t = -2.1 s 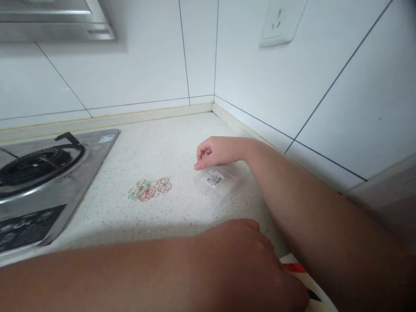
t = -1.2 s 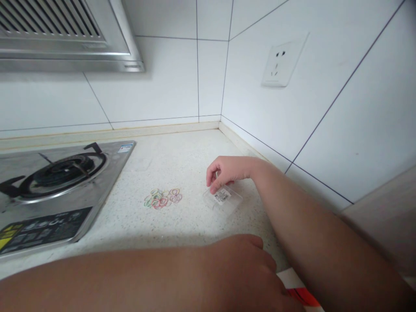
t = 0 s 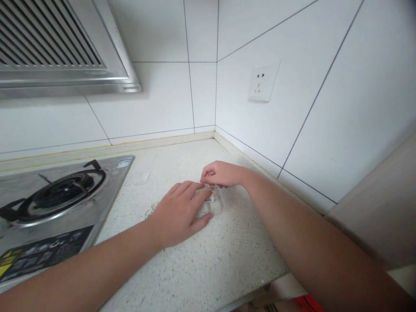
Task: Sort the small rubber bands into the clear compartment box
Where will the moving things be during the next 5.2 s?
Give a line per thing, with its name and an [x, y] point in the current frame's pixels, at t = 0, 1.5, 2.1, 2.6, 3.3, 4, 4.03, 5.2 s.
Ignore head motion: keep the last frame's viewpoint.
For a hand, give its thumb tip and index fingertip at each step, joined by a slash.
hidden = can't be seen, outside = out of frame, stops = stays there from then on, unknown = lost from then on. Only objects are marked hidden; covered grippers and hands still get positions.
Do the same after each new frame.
clear plastic compartment box: [210, 200] [202, 185] [202, 187] [204, 191] stops
left hand: [213, 216]/[215, 196] [203, 194]/[199, 173] [205, 199]/[203, 175] [209, 204]/[204, 169] [209, 210]/[206, 171] stops
right hand: [203, 182]/[204, 185] [201, 166]/[193, 182] [202, 163]/[192, 180] [205, 175]/[191, 181] [211, 180]/[191, 183] [209, 178]/[192, 183] [208, 178]/[192, 183] [206, 179]/[191, 184]

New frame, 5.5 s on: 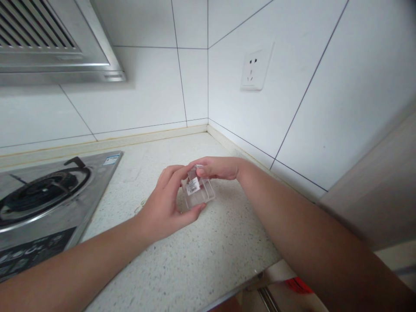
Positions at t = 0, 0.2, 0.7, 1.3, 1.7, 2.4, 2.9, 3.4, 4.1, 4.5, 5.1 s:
clear plastic compartment box: [197, 187] [197, 188] [193, 173] [185, 172] [186, 172] [184, 173] [185, 175] [185, 174] [184, 175] [184, 174] [184, 170]
left hand: [200, 204]/[197, 166] [201, 204]/[198, 166] [197, 194]/[180, 152] [194, 183]/[185, 163] [191, 182]/[181, 162] [189, 182]/[173, 156] [191, 183]/[176, 161] [192, 182]/[176, 161] [191, 182]/[177, 161] [192, 186]/[178, 160] [185, 177]/[180, 163]
right hand: [196, 173]/[183, 179] [196, 173]/[183, 178] [191, 168]/[182, 159] [194, 179]/[188, 155] [197, 183]/[186, 160] [197, 187]/[186, 168] [199, 189]/[184, 164] [198, 187]/[184, 167] [196, 187]/[183, 168] [192, 178]/[184, 167] [192, 173]/[188, 159]

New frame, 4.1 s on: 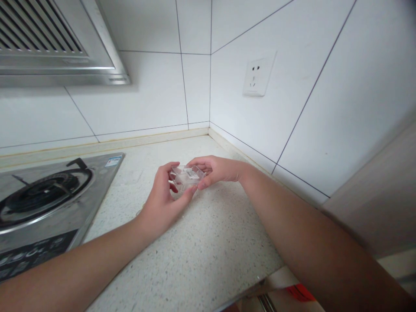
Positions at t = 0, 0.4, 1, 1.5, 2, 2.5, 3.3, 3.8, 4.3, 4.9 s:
clear plastic compartment box: [186, 179] [187, 177] [187, 173] [192, 178] [189, 181] [189, 185] [189, 188] stops
left hand: [194, 185]/[179, 164] [194, 190]/[181, 164] [188, 181]/[182, 166] [190, 184]/[190, 177] [190, 189]/[191, 180] [185, 192]/[196, 180] [183, 193]/[196, 184] [183, 193]/[197, 185] [182, 194]/[195, 187] [182, 194]/[196, 189]
right hand: [198, 191]/[185, 171] [194, 182]/[186, 170] [194, 176]/[191, 162] [191, 173]/[187, 175] [192, 184]/[186, 178] [192, 188]/[187, 178] [194, 193]/[187, 181] stops

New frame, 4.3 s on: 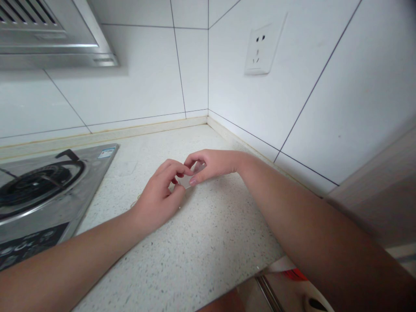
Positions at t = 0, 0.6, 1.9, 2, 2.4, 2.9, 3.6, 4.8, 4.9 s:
clear plastic compartment box: [186, 179] [187, 181] [191, 184] [192, 184] [194, 185] [192, 179] [191, 173] [192, 168] [193, 169]
left hand: [178, 184]/[192, 177] [178, 185]/[193, 179] [180, 186]/[194, 184] [180, 186]/[194, 184] [181, 187]/[194, 186] [174, 185]/[188, 174] [168, 179]/[174, 164] [170, 183]/[179, 172] [164, 181]/[173, 170]
right hand: [190, 185]/[184, 172] [190, 186]/[185, 173] [191, 190]/[184, 176] [191, 191]/[184, 175] [192, 192]/[184, 177] [192, 190]/[182, 172] [195, 191]/[181, 170] [190, 184]/[181, 163] [189, 185]/[181, 163]

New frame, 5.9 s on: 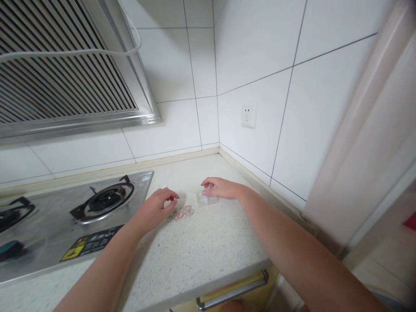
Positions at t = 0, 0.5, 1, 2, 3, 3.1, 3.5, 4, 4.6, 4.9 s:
small yellow rubber band: hidden hidden hidden [195, 194] [194, 191] [194, 191] [200, 188] [209, 191] stops
left hand: [177, 200]/[179, 200] [188, 209]/[191, 208] [187, 207]/[187, 208] [193, 195]/[192, 197] [193, 193]/[193, 196] [193, 193]/[193, 196] [190, 194]/[192, 196] [190, 196]/[190, 198] [190, 202]/[192, 203] [190, 201]/[192, 203]
right hand: [202, 195]/[202, 186] [205, 191]/[205, 190] [205, 191]/[205, 192] [195, 195]/[196, 193] [195, 193]/[195, 193] [196, 192]/[196, 192] [203, 185]/[203, 186] [213, 190]/[210, 190] stops

